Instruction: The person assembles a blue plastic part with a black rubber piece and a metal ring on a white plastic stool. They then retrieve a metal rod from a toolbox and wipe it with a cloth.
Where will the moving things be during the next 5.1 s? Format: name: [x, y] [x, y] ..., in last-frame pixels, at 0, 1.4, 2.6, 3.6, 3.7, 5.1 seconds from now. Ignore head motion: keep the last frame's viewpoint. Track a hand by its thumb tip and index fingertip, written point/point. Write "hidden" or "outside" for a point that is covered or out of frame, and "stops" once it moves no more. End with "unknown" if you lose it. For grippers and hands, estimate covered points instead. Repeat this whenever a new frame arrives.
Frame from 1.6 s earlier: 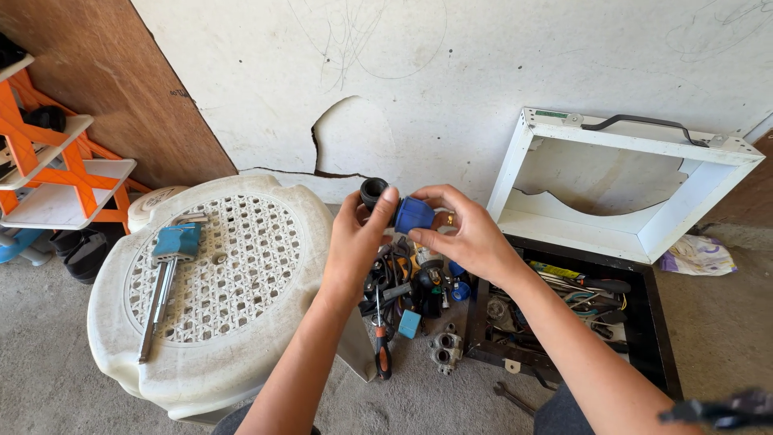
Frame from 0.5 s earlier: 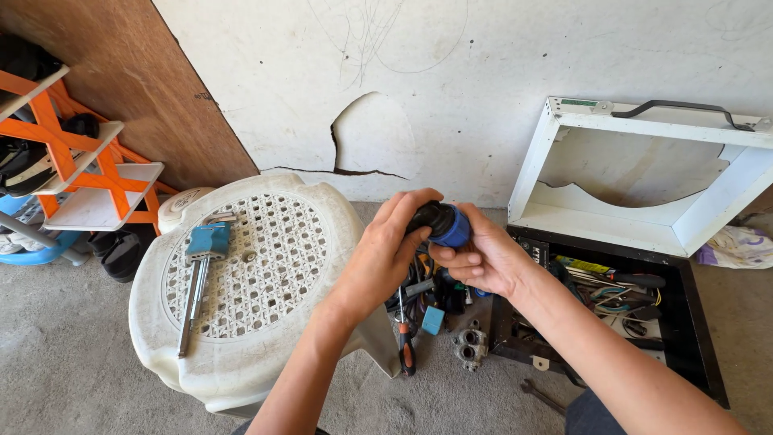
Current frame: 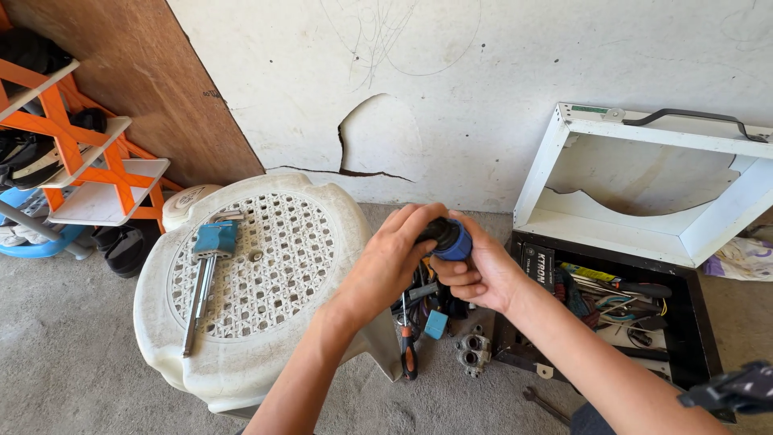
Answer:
blue and black plastic pipe fitting: [446, 237] [445, 288] hidden [459, 319] stops
blue and red striped cloth: [572, 296] [572, 296] [572, 296] [577, 309] [580, 313] [723, 336]
left hand: [429, 243]/[437, 210] [421, 266]/[432, 247] [424, 276]/[429, 262] [539, 378]/[536, 365] [551, 378]/[545, 365] [564, 376]/[566, 372]
right hand: [455, 206]/[439, 250] [431, 290]/[439, 281] [458, 257]/[452, 251] [569, 340]/[568, 333] [564, 337]/[562, 327] [731, 326]/[731, 341]

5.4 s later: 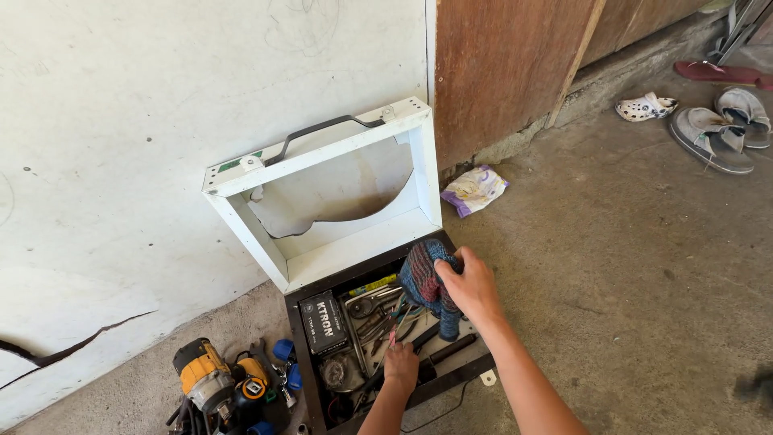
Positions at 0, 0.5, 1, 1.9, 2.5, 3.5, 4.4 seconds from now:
blue and red striped cloth: [429, 280] [377, 272] [249, 276] [194, 333] [171, 331] [127, 368] [104, 378]
dark brown metal rod: hidden [372, 316] [276, 333] [250, 333] hidden [205, 305] [187, 313]
left hand: [406, 374]/[406, 364] [366, 294]/[369, 290] [273, 357]/[270, 342] [267, 340]/[276, 361] [235, 359]/[223, 362] [213, 362]/[206, 368] [182, 352]/[186, 369]
right hand: [440, 262]/[452, 270] [389, 246]/[393, 244] [252, 262]/[278, 258] [226, 271]/[233, 281] [196, 330]/[217, 330] [175, 342]/[195, 332] [215, 309]/[214, 311]

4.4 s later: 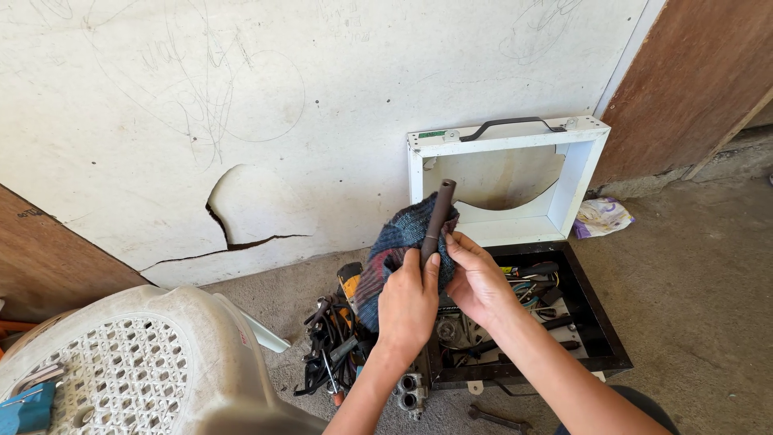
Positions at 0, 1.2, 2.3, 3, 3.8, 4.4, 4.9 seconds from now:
blue and red striped cloth: [400, 250] [435, 290] [503, 318] [469, 311] [460, 306] [464, 306] [463, 320]
dark brown metal rod: [434, 232] [448, 236] [438, 259] [444, 256] [439, 257] [451, 268] [446, 271]
left hand: [433, 256]/[421, 271] [435, 259]/[420, 266] [444, 266]/[433, 274] [449, 268]/[439, 275] [444, 267]/[434, 273] [452, 281]/[435, 269] [459, 280]/[437, 278]
right hand: [450, 237]/[443, 240] [451, 240]/[431, 253] [467, 252]/[461, 246] [454, 250]/[468, 247] [457, 252]/[457, 241] [457, 256]/[463, 254] [457, 259]/[464, 256]

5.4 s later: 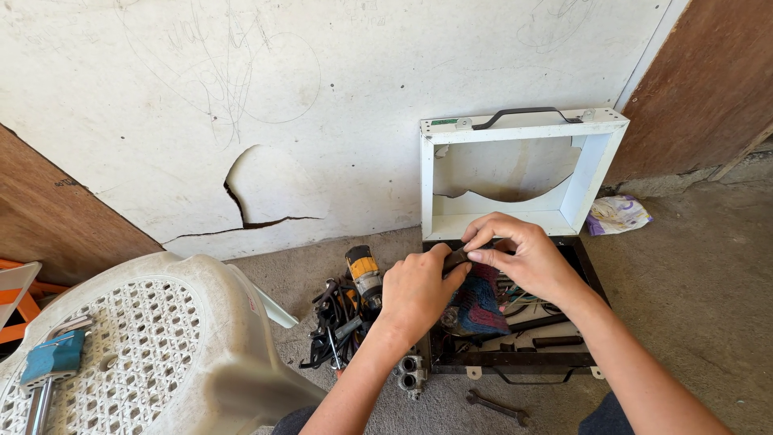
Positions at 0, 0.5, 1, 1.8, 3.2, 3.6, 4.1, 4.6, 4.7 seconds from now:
blue and red striped cloth: [478, 303] [469, 315] [468, 308] [499, 271] [467, 301] [472, 301] [465, 278] [417, 263] [426, 254]
dark brown metal rod: [457, 257] [458, 262] [462, 261] [423, 258] [445, 244] [438, 248] [444, 285] [466, 253] [467, 258]
left hand: [467, 269]/[446, 266] [466, 275]/[445, 274] [465, 281]/[444, 271] [434, 267]/[417, 254] [435, 247]/[454, 251] [425, 240]/[447, 254] [440, 257]/[455, 259] [458, 275]/[451, 246] [469, 276]/[454, 260]
right hand: [471, 257]/[469, 253] [460, 258]/[467, 257] [460, 256]/[467, 260] [499, 216]/[501, 215] [449, 239]/[449, 243] [446, 240]/[454, 249] [450, 237]/[438, 243] [462, 228]/[453, 236] [481, 213]/[473, 221]

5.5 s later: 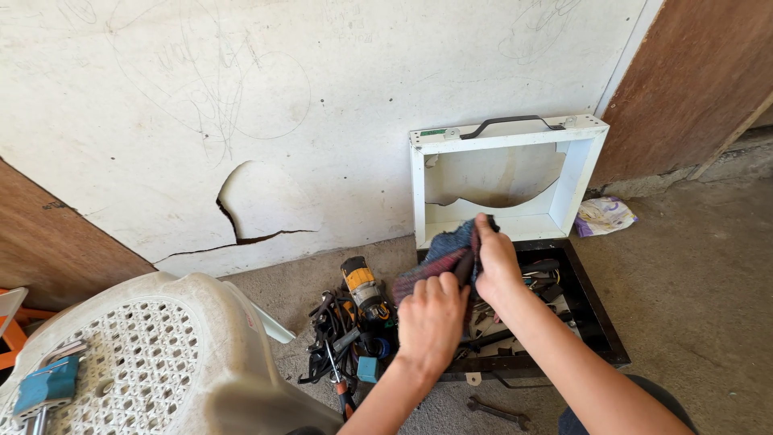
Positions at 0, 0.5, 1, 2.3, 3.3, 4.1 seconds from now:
blue and red striped cloth: [442, 260] [418, 273] [440, 264] [441, 333] [458, 324] [441, 276]
dark brown metal rod: [464, 268] [448, 244] [456, 250] [418, 262] [419, 256] [435, 237]
left hand: [467, 286]/[445, 296] [437, 267]/[443, 293] [452, 284]/[431, 291] [405, 244]/[410, 243] [396, 245]/[391, 243] [431, 264]/[422, 266]
right hand: [483, 212]/[468, 231] [440, 240]/[442, 258] [456, 236]/[445, 247] [421, 275]/[415, 279] [453, 247]/[443, 265] [455, 239]/[436, 253]

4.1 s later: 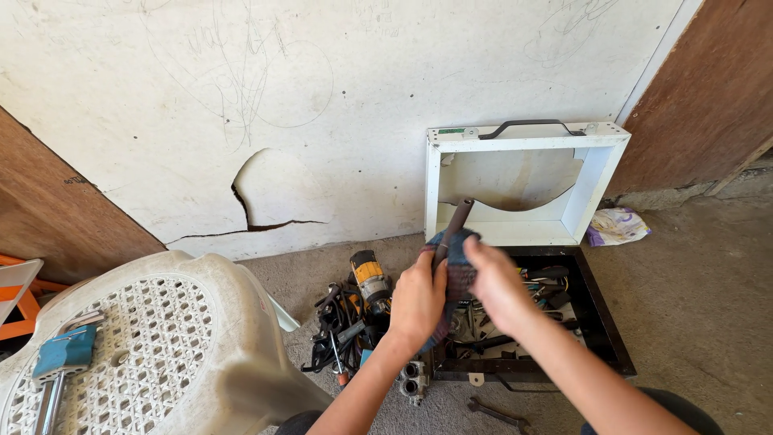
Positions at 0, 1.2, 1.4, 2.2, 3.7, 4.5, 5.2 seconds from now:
blue and red striped cloth: [454, 274] [444, 255] [428, 268] [476, 254] [472, 266] [496, 264] [473, 277]
dark brown metal rod: [449, 236] [462, 235] [470, 270] hidden [437, 236] [478, 255] [454, 263]
left hand: [445, 262]/[435, 264] [454, 265]/[446, 278] [470, 281]/[455, 291] [485, 275]/[473, 285] [444, 245]/[435, 233] [474, 275]/[467, 281] [460, 277]/[445, 265]
right hand: [470, 239]/[450, 251] [465, 236]/[448, 247] [488, 217]/[471, 231] [502, 215]/[485, 224] [503, 222]/[483, 230] [499, 216]/[486, 218] [466, 243]/[471, 242]

